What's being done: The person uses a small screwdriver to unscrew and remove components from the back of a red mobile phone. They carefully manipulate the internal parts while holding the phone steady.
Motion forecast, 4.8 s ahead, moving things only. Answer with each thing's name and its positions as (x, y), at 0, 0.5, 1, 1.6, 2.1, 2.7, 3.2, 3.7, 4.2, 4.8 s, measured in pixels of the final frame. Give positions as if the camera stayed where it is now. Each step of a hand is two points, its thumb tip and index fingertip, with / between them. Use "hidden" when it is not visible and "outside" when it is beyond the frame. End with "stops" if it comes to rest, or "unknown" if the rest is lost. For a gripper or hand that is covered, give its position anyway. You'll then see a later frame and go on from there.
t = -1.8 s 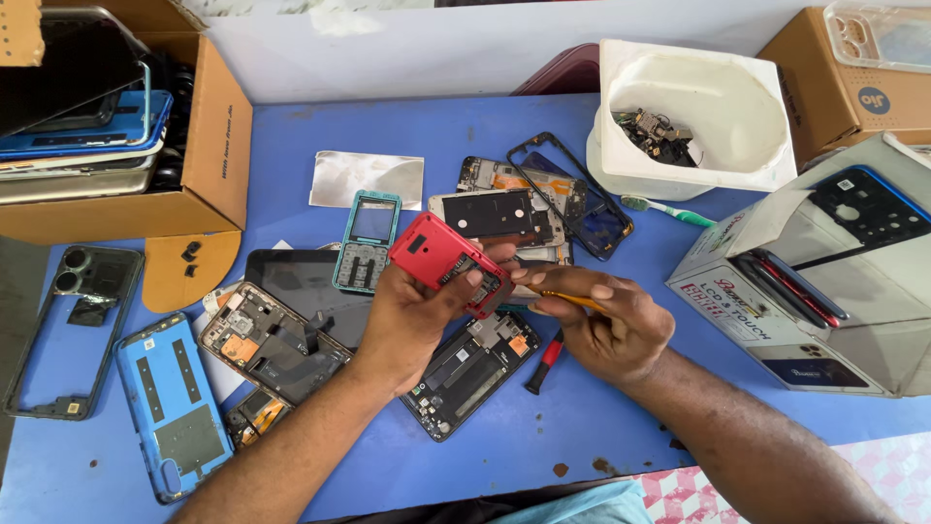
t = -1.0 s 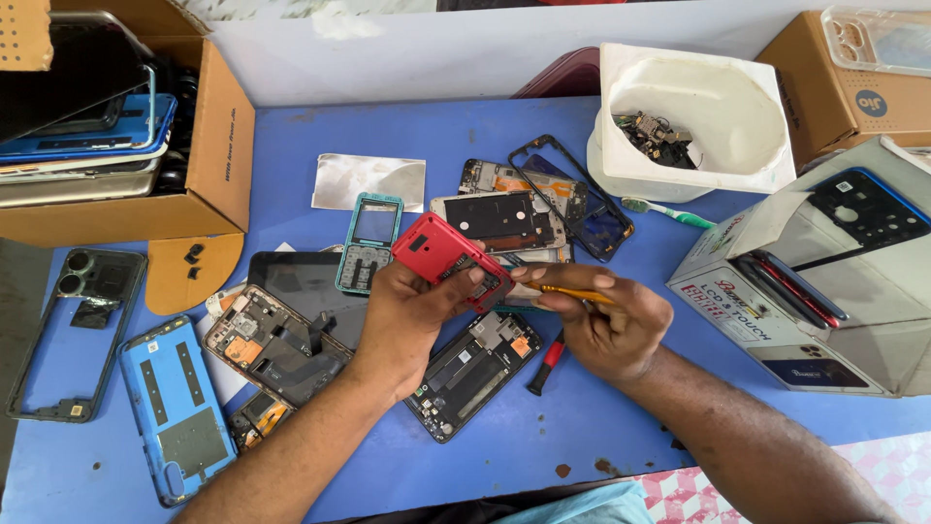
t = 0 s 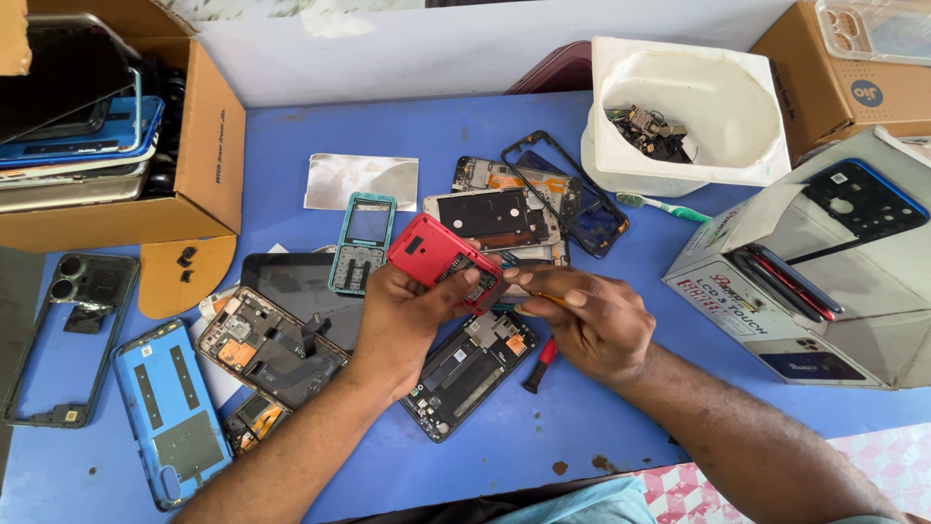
gold precision screwdriver: (560, 300) (552, 296) (554, 290) (586, 295) (585, 294) (567, 301) (556, 303) (551, 307) (547, 307) (544, 288)
right hand: (531, 302)/(570, 283) (518, 287)/(555, 279) (536, 281)/(568, 285) (581, 281)/(635, 285) (572, 283)/(622, 281) (536, 295)/(578, 290) (521, 292)/(560, 292) (517, 299)/(561, 302) (524, 323)/(542, 317) (525, 289)/(541, 281)

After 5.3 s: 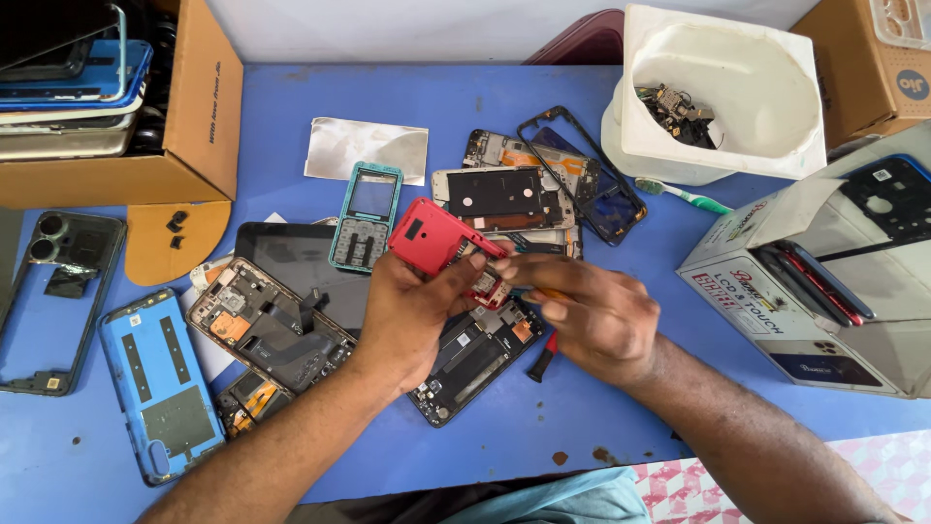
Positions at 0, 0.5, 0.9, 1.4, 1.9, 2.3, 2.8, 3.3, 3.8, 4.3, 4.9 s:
gold precision screwdriver: (554, 295) (567, 293) (566, 286) (566, 286) (569, 282) (584, 282) (585, 280) (590, 284) (585, 291) (558, 285) (543, 292)
left hand: (479, 260)/(493, 244) (481, 260)/(496, 242) (482, 261)/(494, 241) (482, 264)/(494, 244) (480, 259)/(490, 240) (478, 254)/(491, 238) (479, 257)/(490, 239) (480, 259)/(490, 242) (482, 263)/(491, 243) (484, 264)/(493, 242) (469, 249)/(476, 228)
right hand: (539, 296)/(547, 297) (551, 302)/(566, 294) (543, 280)/(582, 287) (547, 278)/(574, 280) (558, 273)/(577, 276) (544, 302)/(600, 276) (561, 277)/(602, 277) (557, 292)/(613, 281) (541, 294)/(600, 293) (544, 273)/(562, 272) (541, 279)/(559, 282)

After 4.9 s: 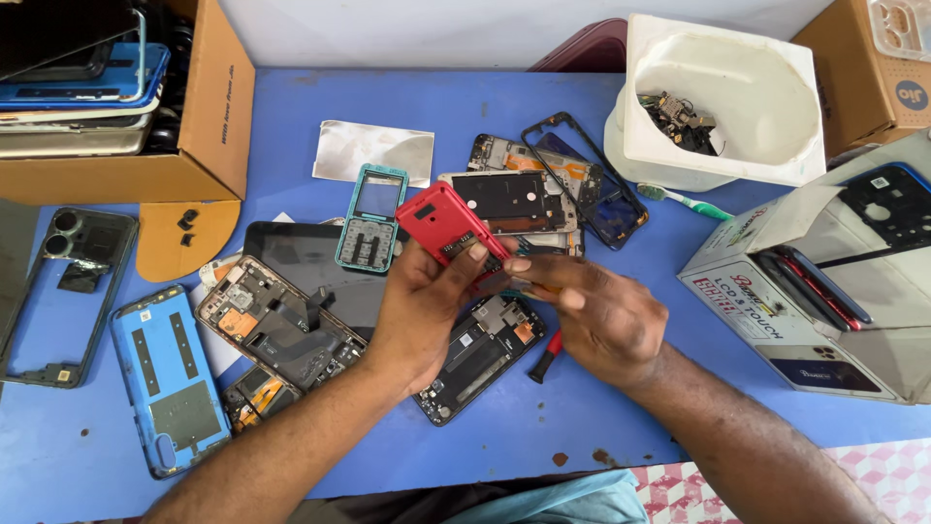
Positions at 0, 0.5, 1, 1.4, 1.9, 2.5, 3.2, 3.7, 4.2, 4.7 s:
gold precision screwdriver: (551, 290) (549, 293) (534, 278) (544, 279) (537, 291) (536, 311) (536, 299) (531, 307) (551, 287) (562, 285)
left hand: (476, 248)/(484, 227) (502, 278)/(491, 236) (491, 275)/(482, 232) (495, 274)/(488, 237) (499, 274)/(491, 235) (489, 274)/(484, 232) (497, 276)/(489, 235) (493, 276)/(485, 236) (498, 276)/(488, 240) (505, 279)/(496, 241)
right hand: (548, 278)/(568, 280) (520, 294)/(558, 291) (536, 274)/(545, 263) (547, 277)/(565, 276) (511, 297)/(544, 291) (508, 337)/(510, 324) (523, 311)/(537, 302) (516, 337)/(524, 326) (534, 280)/(563, 274) (551, 274)/(581, 267)

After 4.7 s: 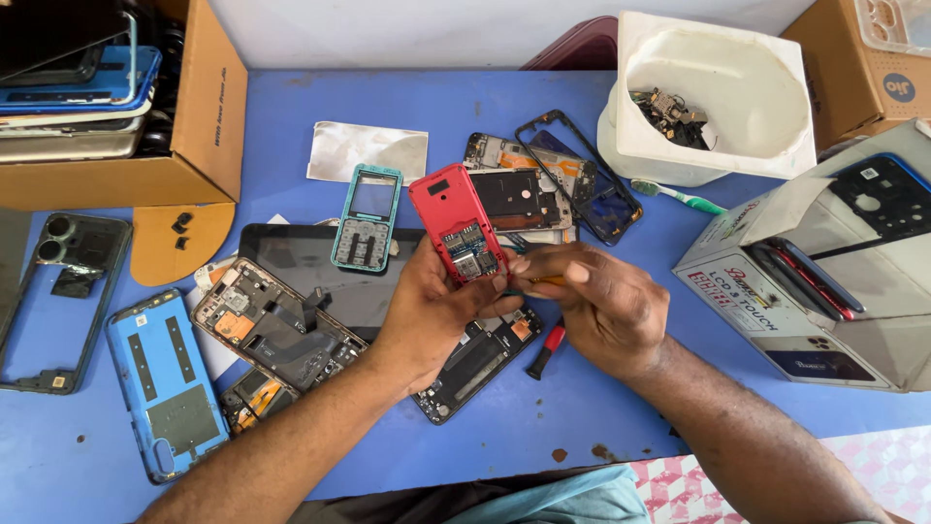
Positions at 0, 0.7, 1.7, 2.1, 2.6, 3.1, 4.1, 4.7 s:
red mobile phone: (458, 229) (459, 224) (474, 259) (462, 280) (485, 246) (488, 255) stops
gold precision screwdriver: (556, 279) (597, 242) (599, 267) (642, 273) (637, 278) (617, 265) (594, 313) (569, 307)
left hand: (499, 275)/(489, 237) (503, 277)/(493, 237) (515, 327)/(518, 284) (513, 330)/(495, 286) (517, 305)/(520, 257) (515, 288)/(518, 264) (519, 296)/(526, 277) (520, 292)/(520, 276)
right hand: (545, 269)/(574, 260) (601, 238)/(642, 186) (597, 269)/(642, 220) (672, 286)/(704, 235) (660, 289)/(704, 241) (629, 269)/(675, 234) (579, 315)/(614, 292) (552, 307)/(591, 294)

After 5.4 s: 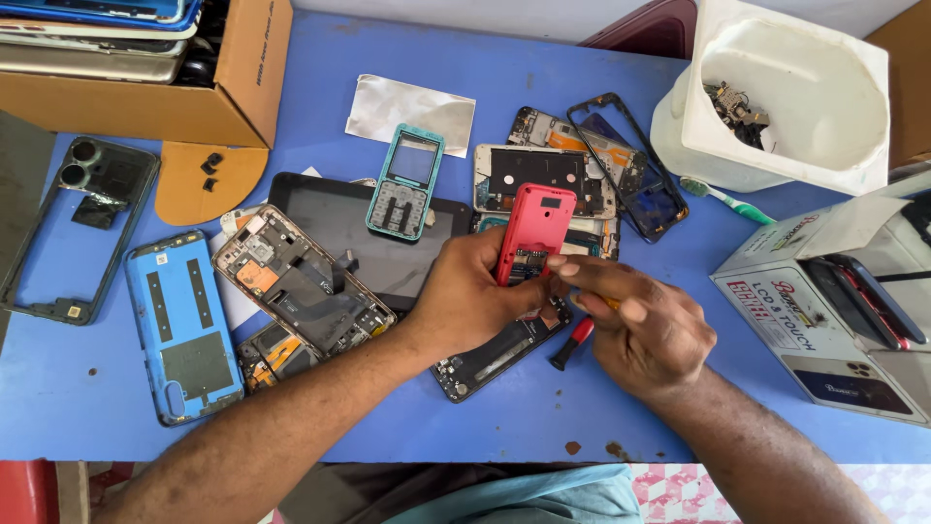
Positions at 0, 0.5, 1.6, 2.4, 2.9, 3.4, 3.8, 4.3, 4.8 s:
gold precision screwdriver: (604, 300) (599, 285) (601, 282) (604, 287) (620, 294) (626, 293) (614, 292) (617, 298) (690, 300)
right hand: (583, 283)/(624, 280) (567, 278)/(637, 277) (576, 278)/(623, 279) (559, 317)/(634, 289) (574, 291)/(650, 296) (608, 278)/(661, 292) (601, 302)/(635, 296) (584, 298)/(626, 305) (675, 277)/(752, 290)

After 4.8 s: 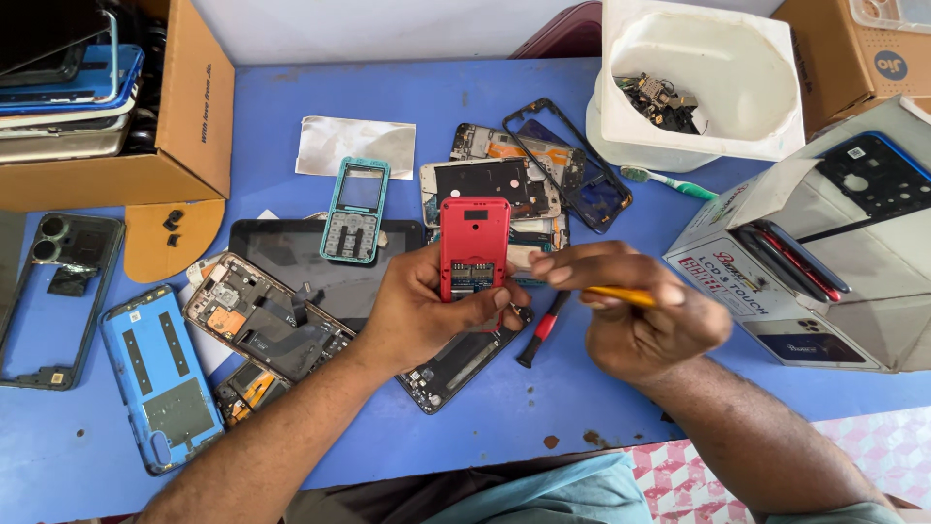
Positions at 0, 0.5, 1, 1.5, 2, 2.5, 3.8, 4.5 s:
red mobile phone: (474, 258) (474, 259) (545, 344) (523, 282) (442, 218) (437, 236) (441, 256) (442, 262)
gold precision screwdriver: (611, 293) (617, 290) (619, 216) (632, 191) (592, 289) (586, 309) (557, 320) (569, 323)
left hand: (500, 293)/(506, 270) (502, 294)/(509, 269) (513, 354)/(535, 320) (520, 302)/(516, 274) (470, 253)/(472, 212) (477, 253)/(472, 223) (479, 257)/(462, 225) (482, 270)/(458, 234)
right hand: (601, 272)/(655, 277) (615, 274)/(679, 256) (624, 217)/(683, 178) (633, 195)/(695, 158) (601, 281)/(661, 246) (592, 297)/(629, 305) (523, 309)/(548, 323) (538, 341)/(584, 358)

